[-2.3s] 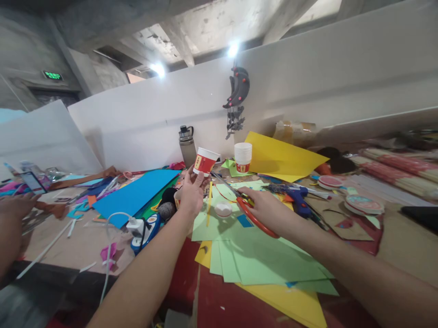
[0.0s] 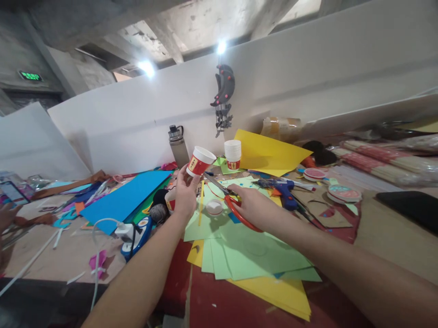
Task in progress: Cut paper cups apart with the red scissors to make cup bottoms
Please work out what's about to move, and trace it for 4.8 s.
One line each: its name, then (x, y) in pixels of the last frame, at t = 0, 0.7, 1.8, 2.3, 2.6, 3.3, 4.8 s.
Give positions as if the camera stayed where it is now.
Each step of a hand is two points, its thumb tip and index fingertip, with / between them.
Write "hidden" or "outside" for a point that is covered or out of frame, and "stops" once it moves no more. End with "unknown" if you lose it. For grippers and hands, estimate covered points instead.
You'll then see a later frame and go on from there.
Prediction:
left hand: (198, 175)/(190, 164) (202, 176)/(191, 163) (205, 177)/(195, 164) (194, 172)/(196, 167) (196, 173)/(198, 169) (200, 174)/(198, 164) (201, 175)/(200, 168)

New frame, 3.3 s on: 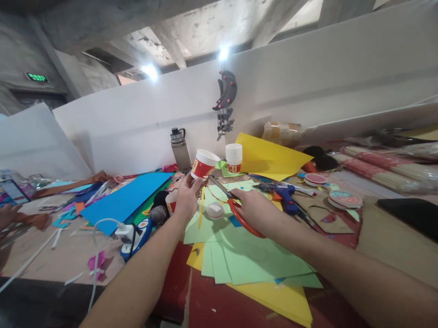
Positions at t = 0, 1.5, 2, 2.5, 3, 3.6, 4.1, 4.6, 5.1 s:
red and white paper cup: (204, 165) (202, 167) (198, 164) (196, 163) (198, 164) (211, 170) stops
left hand: (201, 176)/(199, 167) (202, 177)/(201, 170) (195, 174)/(198, 170) (188, 171)/(191, 171) (194, 173)/(189, 163) (207, 179)/(202, 166) (209, 179)/(206, 169) (203, 175)/(203, 168) (205, 175)/(205, 175)
right hand: (233, 202)/(231, 198) (234, 202)/(230, 194) (234, 200)/(232, 196) (231, 202)/(226, 194) (224, 203)/(224, 203) (220, 202)/(221, 204) stops

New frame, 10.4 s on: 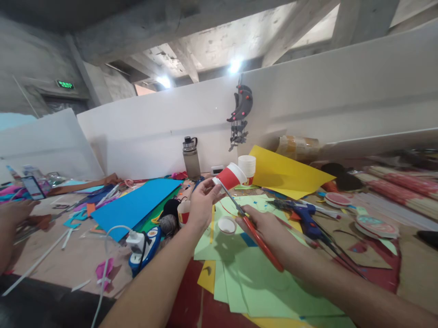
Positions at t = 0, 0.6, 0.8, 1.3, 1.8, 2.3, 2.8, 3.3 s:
red scissors: (247, 221) (249, 221) (248, 221) (249, 220) (251, 216) (254, 219) (267, 225) (273, 240)
red and white paper cup: (230, 178) (232, 177) (231, 177) (231, 179) (235, 189) stops
white paper cup bottom: hidden hidden hidden hidden (218, 187) (210, 191) (199, 191) (188, 185)
left hand: (221, 184)/(217, 179) (224, 187)/(218, 178) (224, 188)/(217, 178) (224, 190)/(218, 178) (223, 189)/(217, 181) (204, 184)/(211, 181) (207, 183)/(204, 181) (186, 176)/(187, 174)
right hand: (237, 217)/(239, 221) (237, 216)/(239, 220) (239, 216)/(239, 220) (240, 215)/(240, 221) (243, 213)/(246, 220) (254, 218)/(255, 218) (262, 222)/(267, 223) (253, 209)/(260, 211)

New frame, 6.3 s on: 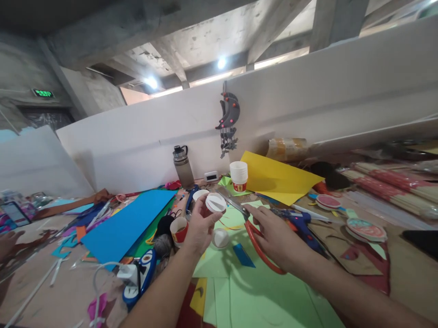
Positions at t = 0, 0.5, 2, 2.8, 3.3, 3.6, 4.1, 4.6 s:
white paper cup bottom: (216, 203) (221, 206) (217, 207) (209, 200) (216, 212) (218, 213) (217, 214) (233, 223)
left hand: (223, 212)/(211, 194) (228, 216)/(218, 197) (210, 209)/(220, 203) (204, 201)/(209, 195) (208, 201)/(223, 212) (210, 202)/(225, 216) (208, 202)/(225, 216) (228, 212)/(235, 215)
right hand: (251, 227)/(241, 205) (251, 230)/(242, 209) (258, 228)/(243, 210) (251, 225)/(242, 207) (252, 228)/(242, 211) (252, 230)/(241, 213) (251, 230)/(242, 215) unknown

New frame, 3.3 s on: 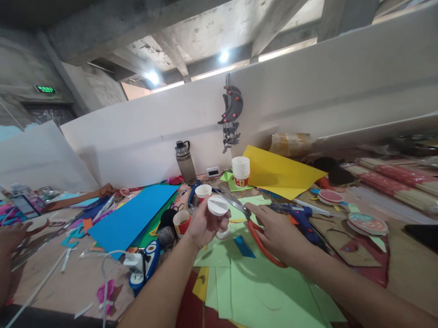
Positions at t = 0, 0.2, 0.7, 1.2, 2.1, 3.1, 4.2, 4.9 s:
red scissors: (251, 222) (250, 222) (249, 223) (253, 220) (260, 214) (252, 227) (258, 245) (258, 245)
white paper cup bottom: (218, 205) (220, 206) (219, 207) (235, 216) (229, 206) (225, 204) (235, 210) (235, 214)
white paper cup bottom: (222, 233) (222, 233) (222, 233) (222, 233) (222, 233) (222, 233) (223, 232) (227, 218)
left hand: (210, 194)/(225, 205) (212, 195)/(227, 209) (210, 195)/(227, 209) (229, 205)/(237, 208) (238, 218)/(224, 196) (219, 199)/(225, 202) (228, 244)/(225, 230) (238, 232)/(233, 206)

